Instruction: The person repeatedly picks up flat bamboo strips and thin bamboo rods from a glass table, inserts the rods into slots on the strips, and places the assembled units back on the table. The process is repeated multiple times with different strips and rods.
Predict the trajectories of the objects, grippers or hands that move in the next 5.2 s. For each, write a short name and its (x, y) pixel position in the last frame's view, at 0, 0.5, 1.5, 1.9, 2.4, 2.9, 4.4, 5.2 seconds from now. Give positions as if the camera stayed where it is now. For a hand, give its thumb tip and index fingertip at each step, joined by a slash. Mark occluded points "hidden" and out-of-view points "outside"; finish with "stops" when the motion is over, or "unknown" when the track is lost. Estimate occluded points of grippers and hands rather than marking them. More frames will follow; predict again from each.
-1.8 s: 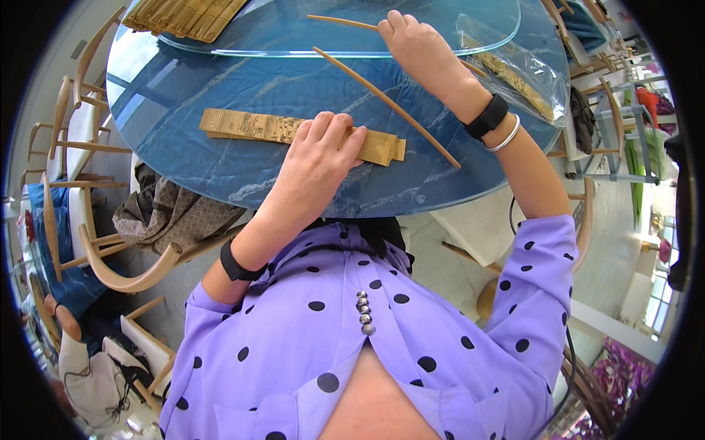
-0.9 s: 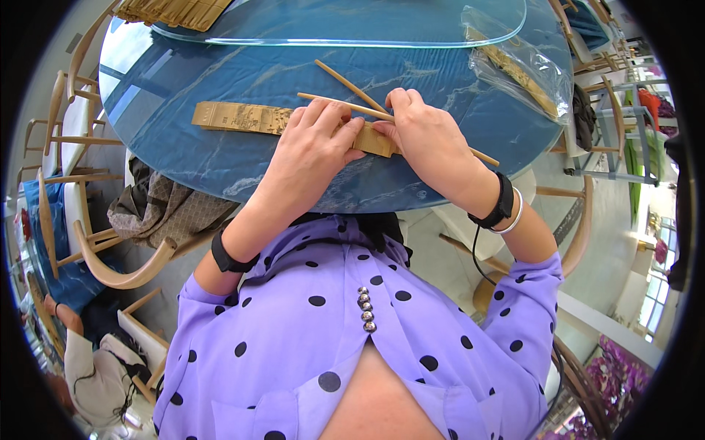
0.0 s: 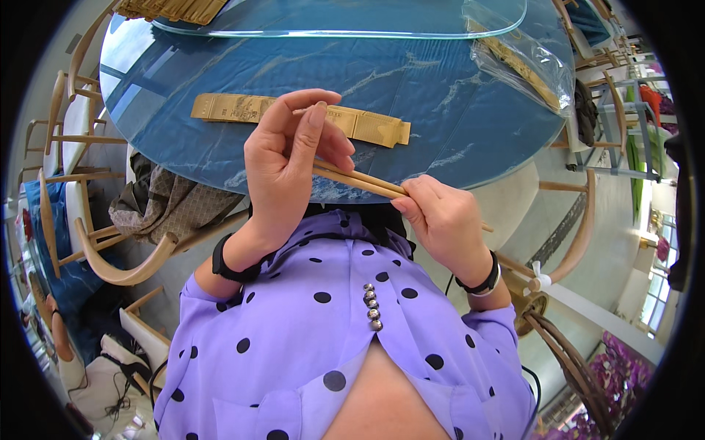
gold printed paper chopstick sleeve: (300, 113) (299, 114) (292, 140) (291, 141) (289, 128) (287, 137) (267, 131) (238, 94)
thin bamboo chopstick: (392, 195) (464, 156) (412, 156) (406, 159) (409, 152) (402, 150) (443, 164) (347, 165)
thin bamboo chopstick: (395, 188) (470, 154) (421, 149) (412, 151) (417, 144) (411, 142) (442, 157) (343, 159)
left hand: (309, 109)/(333, 90) (356, 137)/(359, 101) (376, 197)/(381, 141) (373, 199)/(385, 141) (366, 175)/(373, 137) (370, 184)/(375, 145) (348, 135)/(341, 131) (262, 124)/(286, 126)
right hand: (387, 204)/(409, 199) (441, 158)/(455, 168) (389, 175)/(384, 180) (379, 178)/(379, 181) (378, 171)/(377, 165) (376, 173)/(375, 166) (405, 170)/(428, 158) (348, 163)/(354, 163)

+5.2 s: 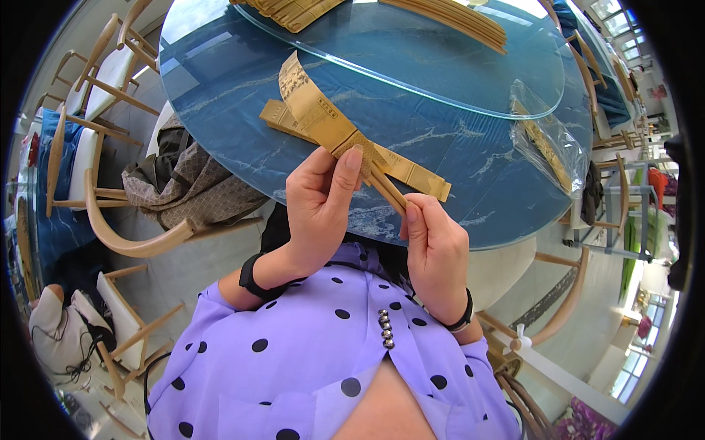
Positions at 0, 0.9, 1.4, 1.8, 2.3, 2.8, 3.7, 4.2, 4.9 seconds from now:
gold printed paper chopstick sleeve: (319, 115) (274, 77) (266, 76) (253, 79) (205, 80) (187, 90) (213, 93) (237, 80) (235, 126)
thin bamboo chopstick: (401, 209) (368, 175) (364, 175) (364, 183) (337, 171) (355, 162) (352, 161) (356, 155) (343, 175)
thin bamboo chopstick: (405, 205) (374, 170) (371, 171) (371, 179) (344, 166) (361, 156) (358, 154) (361, 148) (347, 168)
left hand: (350, 155)/(365, 162) (298, 105)/(324, 121) (295, 106)/(333, 121) (292, 113)/(343, 115) (228, 97)/(278, 102) (221, 105)/(266, 105) (232, 111)/(281, 111) (282, 121)/(304, 140) (188, 102)/(235, 82)
right hand: (404, 208)/(406, 209) (400, 229)/(400, 189) (396, 226)/(395, 186) (398, 229)/(396, 190) (390, 230)/(385, 200) (429, 213)/(416, 204) (432, 218)/(421, 212) (433, 221)/(422, 215) (445, 237)/(433, 232)

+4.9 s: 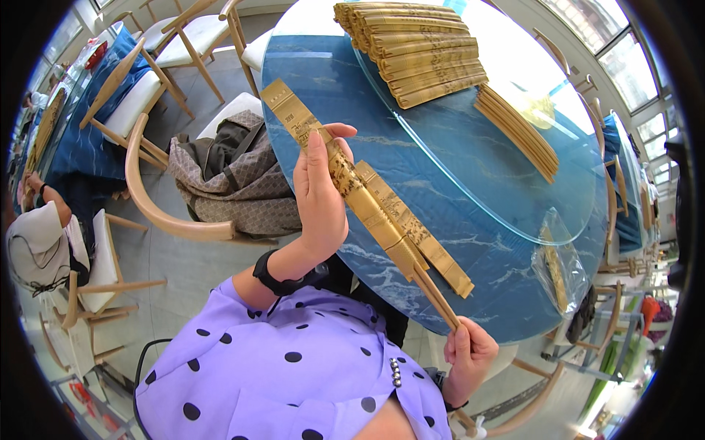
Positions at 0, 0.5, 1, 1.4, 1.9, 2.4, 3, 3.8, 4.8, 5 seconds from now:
gold printed paper chopstick sleeve: (344, 178) (362, 179) (368, 182) (374, 181) (387, 168) (373, 185) (393, 206) (390, 197) (405, 195) (414, 199)
thin bamboo chopstick: (397, 249) (401, 242) (401, 239) (400, 236) (406, 224) (392, 227) (385, 229) (390, 210) hidden hidden
thin bamboo chopstick: (402, 244) (408, 238) (407, 235) (406, 232) (412, 222) (399, 224) (391, 225) (396, 209) hidden hidden
left hand: (312, 135)/(356, 139) (353, 151)/(376, 175) (367, 166)/(394, 191) (373, 174)/(396, 201) (381, 183)/(389, 199) (382, 196)/(400, 210) (376, 180)/(389, 203) (393, 195)/(401, 213) (410, 212)/(408, 230) (418, 202)/(411, 223)
right hand: (460, 325)/(451, 318) (454, 318)/(444, 308) (449, 313)/(439, 305) (449, 312)/(439, 302) (447, 311)/(440, 297) (444, 308)/(436, 294) (425, 310)/(435, 294) (410, 306)/(420, 299) (397, 307)/(402, 302) (390, 302)/(402, 298)

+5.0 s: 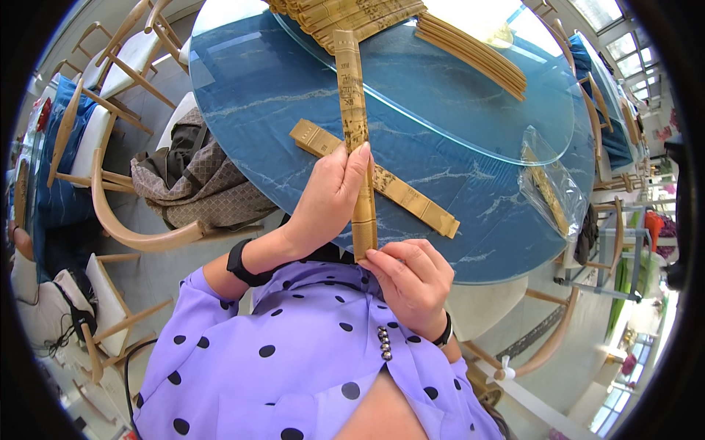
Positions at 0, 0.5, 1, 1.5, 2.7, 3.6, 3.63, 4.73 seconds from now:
gold printed paper chopstick sleeve: (358, 143) (363, 141) (404, 135) outside outside outside outside hidden
thin bamboo chopstick: hidden hidden hidden hidden (460, 88) (452, 117) (452, 117) (467, 100)
left hand: (366, 146)/(367, 171) (370, 144)/(371, 171) (394, 166)/(384, 168) outside (366, 196)/(386, 152) (361, 34)/(357, 30) (363, 35)/(358, 29) (382, 184)/(383, 145)
right hand: (366, 261)/(376, 255) (381, 263)/(381, 249) (382, 269)/(390, 255) (502, 130)/(507, 129) (456, 69)/(471, 52) (456, 80)/(474, 57) (457, 81)/(475, 57) (472, 114)/(482, 112)

